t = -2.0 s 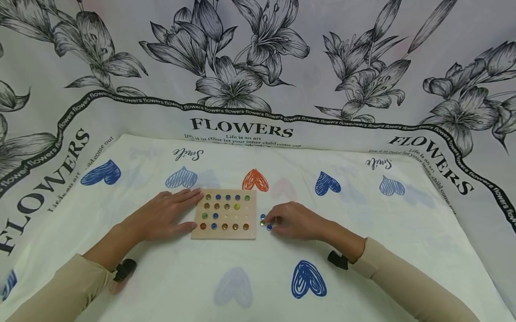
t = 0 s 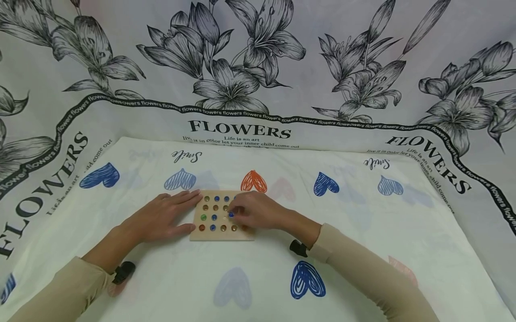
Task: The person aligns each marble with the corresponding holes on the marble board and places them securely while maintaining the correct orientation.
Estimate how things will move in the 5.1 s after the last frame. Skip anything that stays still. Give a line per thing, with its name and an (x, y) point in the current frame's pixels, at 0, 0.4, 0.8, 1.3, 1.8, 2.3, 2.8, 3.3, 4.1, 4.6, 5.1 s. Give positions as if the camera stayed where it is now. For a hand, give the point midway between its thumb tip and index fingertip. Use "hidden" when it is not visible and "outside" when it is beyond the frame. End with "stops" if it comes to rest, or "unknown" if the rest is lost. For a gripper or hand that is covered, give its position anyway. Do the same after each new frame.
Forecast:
green marble: hidden hidden hidden hidden (265, 218) (265, 218) (265, 218) (259, 214) (234, 217) stops
right hand: (224, 218) (217, 218) (215, 219) (227, 211) (252, 211) (259, 219) (259, 220) (251, 218) (226, 221) (227, 219) (244, 220)

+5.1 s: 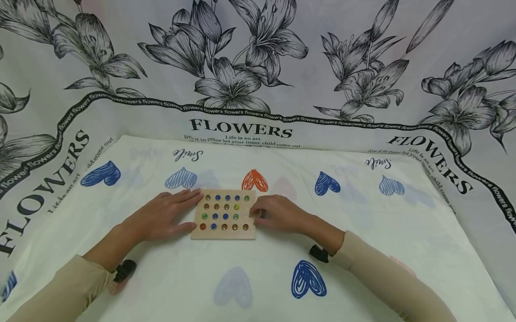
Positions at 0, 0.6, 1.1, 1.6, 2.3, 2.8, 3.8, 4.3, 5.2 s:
amber marble: hidden (262, 223) (263, 222) (263, 222) (246, 215) stops
right hand: (246, 219) (253, 226) (253, 227) (252, 226) (238, 219) (237, 219) (256, 218) (257, 219) (250, 214)

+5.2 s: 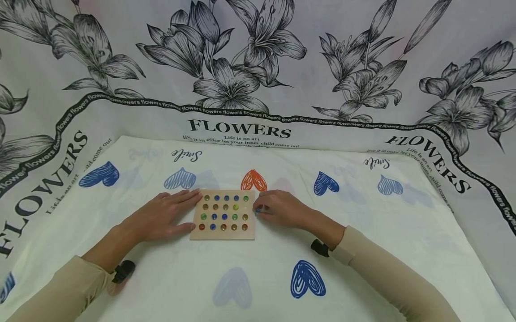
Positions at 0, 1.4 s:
light blue marble: (259, 210) (246, 207)
right hand: (249, 214) (236, 211)

